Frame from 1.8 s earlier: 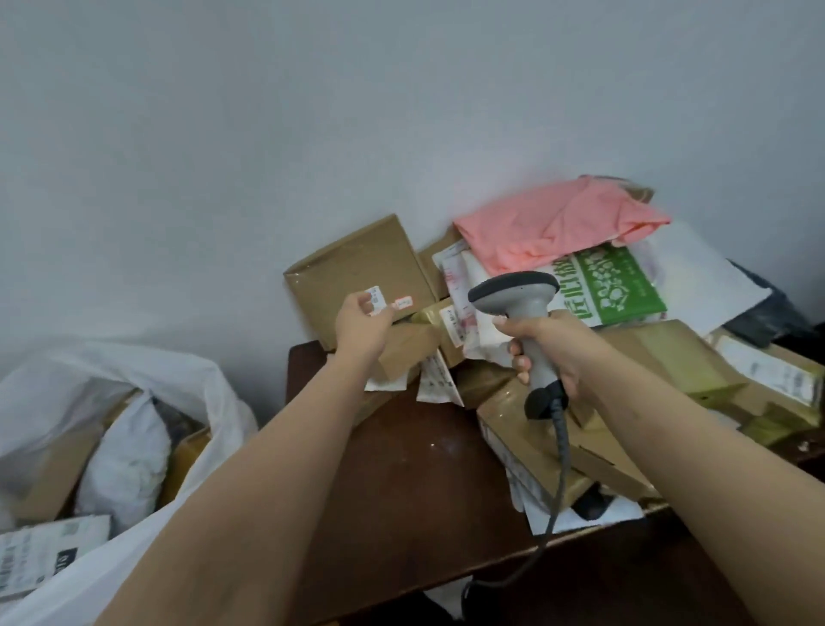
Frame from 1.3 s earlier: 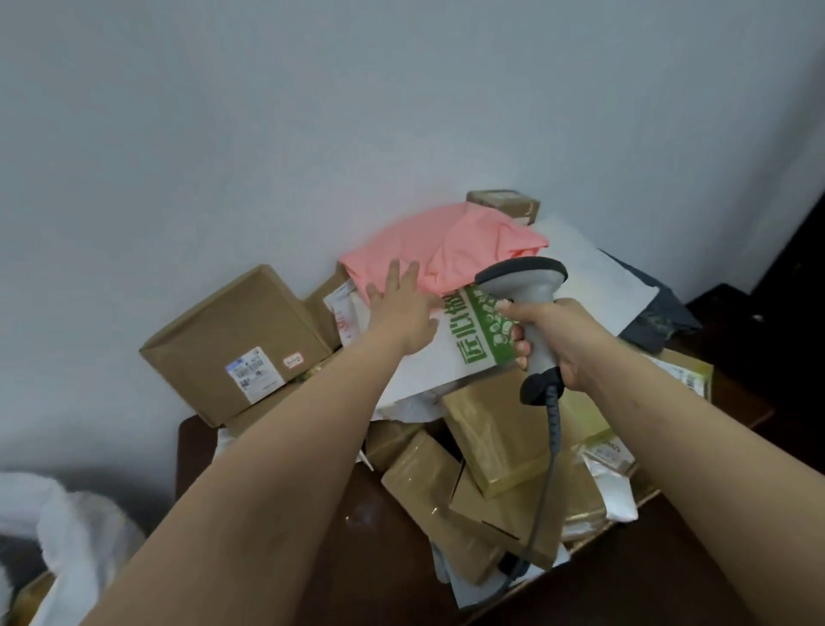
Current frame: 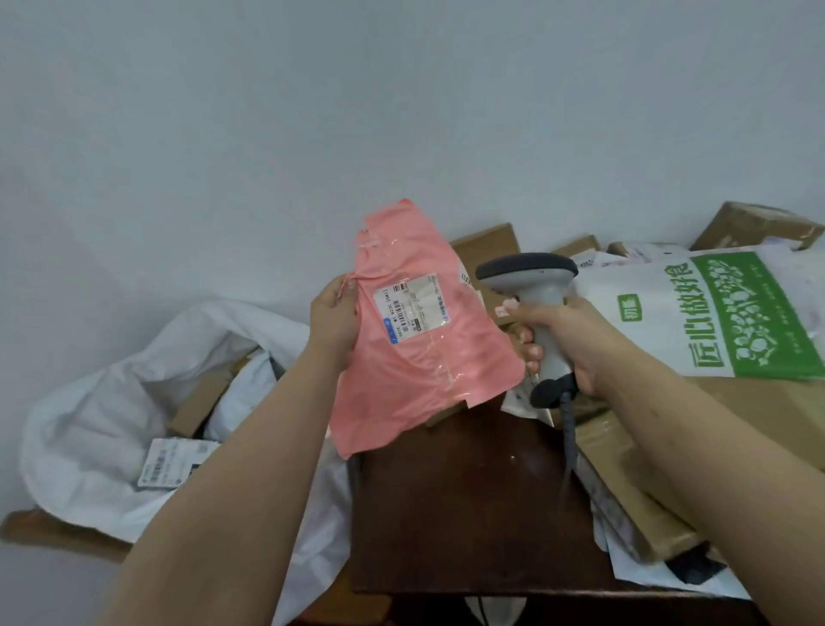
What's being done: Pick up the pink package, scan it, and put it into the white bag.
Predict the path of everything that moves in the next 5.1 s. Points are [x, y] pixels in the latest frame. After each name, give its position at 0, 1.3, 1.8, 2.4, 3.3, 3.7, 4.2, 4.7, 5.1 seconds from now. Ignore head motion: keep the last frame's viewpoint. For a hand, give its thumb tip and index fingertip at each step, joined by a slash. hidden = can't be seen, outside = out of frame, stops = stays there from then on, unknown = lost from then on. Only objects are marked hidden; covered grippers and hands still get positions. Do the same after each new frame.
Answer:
gray barcode scanner: [539, 299] [502, 315] [518, 303] [445, 304] [423, 311] [376, 326] [375, 346] [587, 317] outside
pink plastic mailer: [415, 329] [395, 391] [403, 379] [357, 365] [312, 372] [45, 329] [157, 398] [278, 392] [278, 392]
white and green mailer: [696, 316] [696, 316] [696, 316] [696, 316] [696, 316] [696, 316] [696, 316] [696, 316] [670, 310]
left hand: [354, 283]/[368, 279] [361, 344]/[332, 300] [352, 379]/[328, 355] [313, 355]/[281, 345] [271, 362]/[231, 349] [45, 367]/outside [184, 399]/[103, 423] [447, 325]/[423, 300] [616, 334]/[585, 313]
right hand: [500, 307]/[510, 316] [453, 326]/[486, 327] [470, 303]/[486, 320] [409, 333]/[434, 341] [389, 345]/[410, 347] [346, 356]/[366, 361] [351, 369]/[368, 376] [550, 329]/[568, 345] [768, 327]/[798, 343]

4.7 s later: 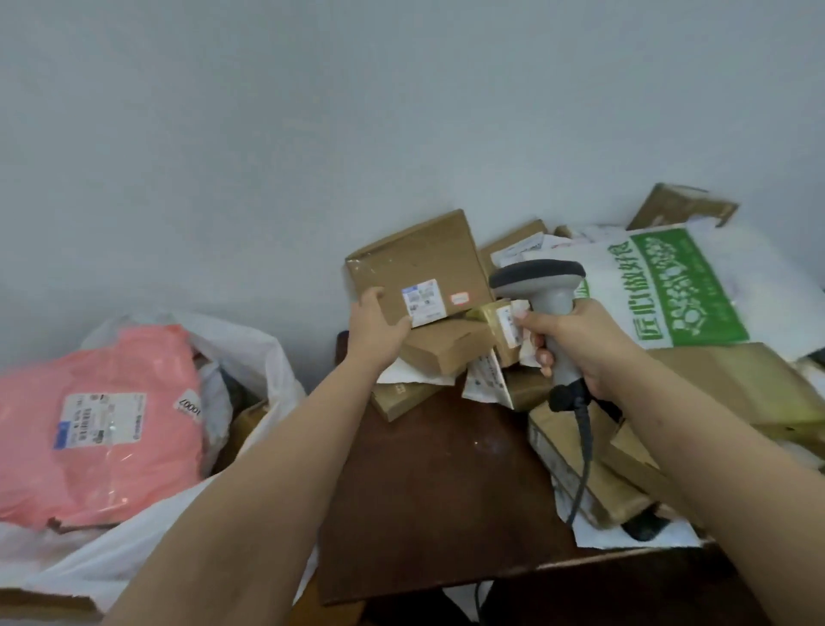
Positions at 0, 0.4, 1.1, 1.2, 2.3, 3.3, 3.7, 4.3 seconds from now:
gray barcode scanner: [548, 299] [757, 291] [807, 256] [813, 261] [687, 264] [457, 300] [437, 304] [356, 330]
white and green mailer: [651, 290] [656, 275] [718, 200] [691, 227] [517, 248] [284, 312] [269, 317] [113, 363]
left hand: [409, 316]/[382, 291] [572, 314]/[542, 296] [571, 232]/[581, 221] [560, 267]/[576, 252] [444, 269]/[439, 254] [202, 320]/[199, 322] [181, 326]/[177, 327] [20, 398]/[23, 403]
right hand: [513, 314]/[532, 329] [708, 299]/[734, 313] [758, 265]/[772, 276] [762, 274]/[775, 283] [646, 281]/[661, 290] [433, 332]/[446, 340] [414, 337]/[434, 343] [334, 360]/[355, 368]

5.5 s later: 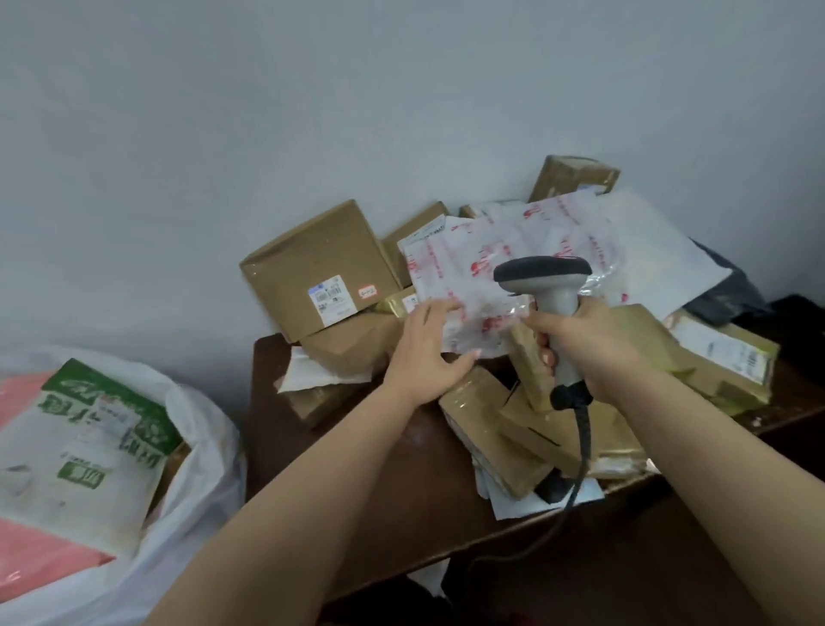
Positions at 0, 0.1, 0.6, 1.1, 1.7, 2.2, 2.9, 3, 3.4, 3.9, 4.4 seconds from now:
gray barcode scanner: [552, 294] [610, 286] [698, 314] [663, 236] [497, 271] [298, 336] [245, 357] [248, 358] [244, 360] [183, 363] [216, 406]
taped cardboard box with STO label: [541, 361] [541, 361] [595, 353] [501, 255] [388, 327] [202, 421] [107, 460] [103, 464] [88, 486] outside outside
left hand: [475, 347]/[458, 306] [517, 374]/[519, 313] [499, 370]/[550, 330] [451, 301]/[443, 283] [313, 313]/[313, 307] [132, 362]/[125, 357] [42, 406]/[38, 402] [39, 410]/[34, 407] [12, 437]/outside outside outside
right hand: [524, 316]/[538, 327] [578, 308]/[588, 319] [655, 327]/[673, 337] [624, 256]/[636, 254] [461, 299]/[467, 300] [267, 376]/[289, 379] [213, 405]/[248, 404] [211, 405]/[251, 402] [216, 407]/[245, 408] [149, 397]/[173, 404] [192, 437]/[220, 434]

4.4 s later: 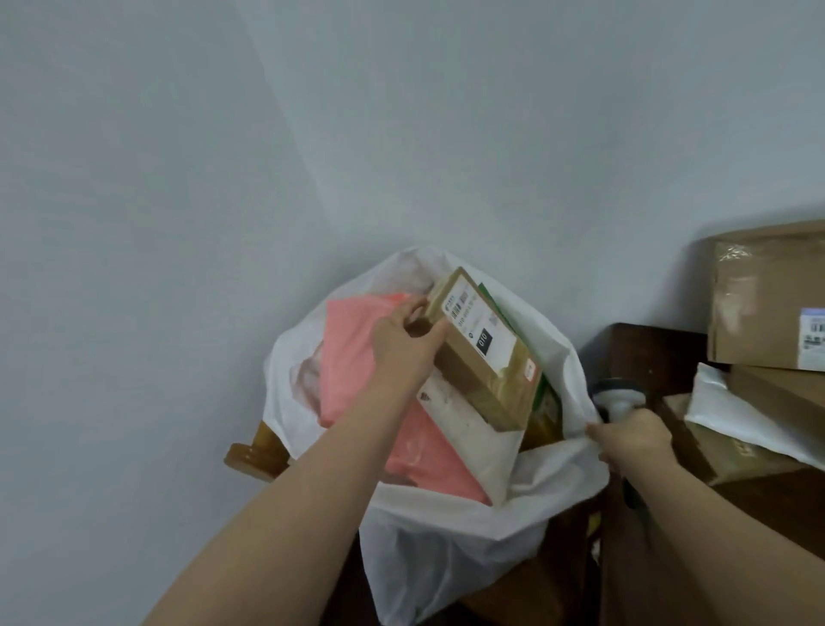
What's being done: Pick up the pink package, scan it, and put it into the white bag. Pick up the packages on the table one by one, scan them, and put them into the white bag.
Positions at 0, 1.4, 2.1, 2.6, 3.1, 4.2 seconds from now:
gray barcode scanner: [619, 405] [541, 324] [571, 284] [612, 268] [637, 400] [650, 329]
pink plastic mailer: [367, 374] [367, 374] [367, 374] [367, 374] [367, 374] [473, 378]
taped cardboard box with STO label: [483, 348] [472, 321] [472, 321] [472, 321] [472, 321] hidden
large white woven sack: [432, 432] [428, 411] [458, 394] [461, 403] [464, 395] [458, 408]
left hand: [448, 322]/[428, 299] [348, 309]/[339, 313] [342, 297]/[344, 301] [330, 276]/[308, 266] [381, 423]/[331, 456] [481, 342]/[393, 306]
right hand: [582, 426]/[608, 437] [521, 349]/[536, 349] [547, 308]/[568, 307] [574, 288]/[603, 294] [589, 415]/[646, 400] [635, 376]/[648, 374]

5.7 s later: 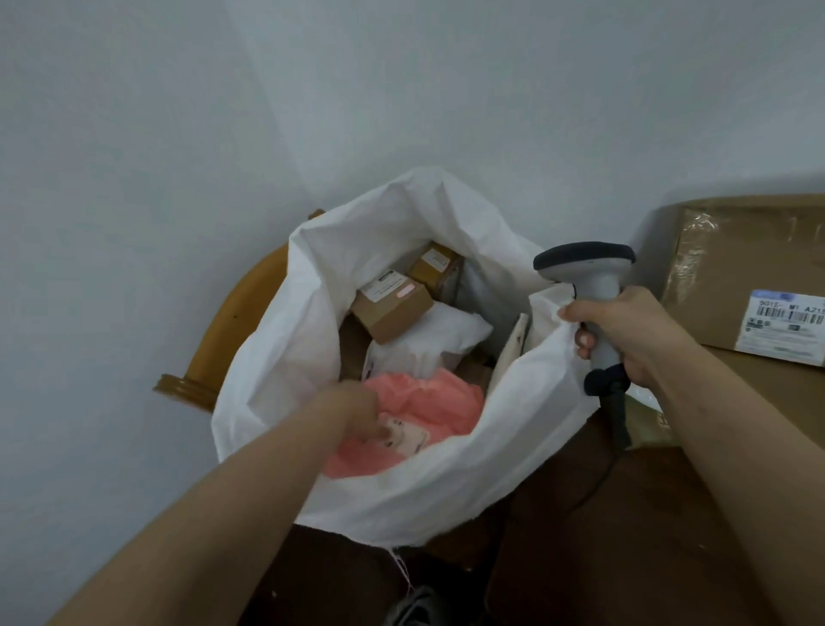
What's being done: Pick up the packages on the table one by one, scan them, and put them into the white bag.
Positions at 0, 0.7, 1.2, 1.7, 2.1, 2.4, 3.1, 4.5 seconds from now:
gray barcode scanner: [592, 284] [626, 380] outside outside outside outside outside [592, 366]
large flat cardboard box: [750, 278] [750, 278] [750, 278] [789, 274] [768, 286] [787, 237] [532, 182] [407, 340]
large white woven sack: [406, 361] [407, 379] [399, 339] [399, 339] [399, 339] [399, 339] [399, 339] [418, 382]
left hand: [388, 428]/[369, 420] [362, 333]/[351, 299] [633, 337]/[634, 293] [784, 251]/[781, 176] [737, 274]/[758, 221] [770, 194]/[773, 164] [452, 92]/[458, 87] [349, 279]/[360, 284]
right hand: [557, 314]/[567, 310] [577, 401]/[594, 406] outside/[823, 471] outside outside outside [783, 409]/outside [572, 419]/[599, 398]

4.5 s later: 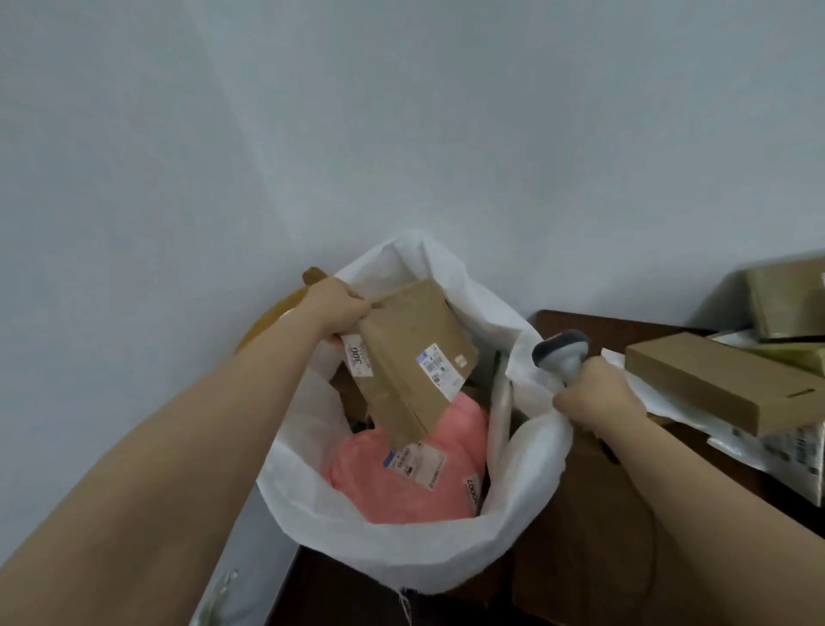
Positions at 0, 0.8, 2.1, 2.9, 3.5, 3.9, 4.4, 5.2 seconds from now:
gray barcode scanner: [563, 358] [589, 323] [672, 355] outside outside outside outside outside
large flat cardboard box: [410, 359] [483, 342] [480, 349] stops
white mailer with red print: outside outside outside outside outside outside outside [737, 231]
large white woven sack: [415, 413] [401, 408] [393, 401] [371, 336] stops
left hand: [359, 309]/[368, 313] [463, 356]/[458, 330] [386, 275]/[379, 247] outside outside outside outside [628, 179]/[630, 202]
right hand: [556, 402]/[574, 384] [569, 363]/[582, 336] [623, 374]/[635, 383] outside outside outside outside outside

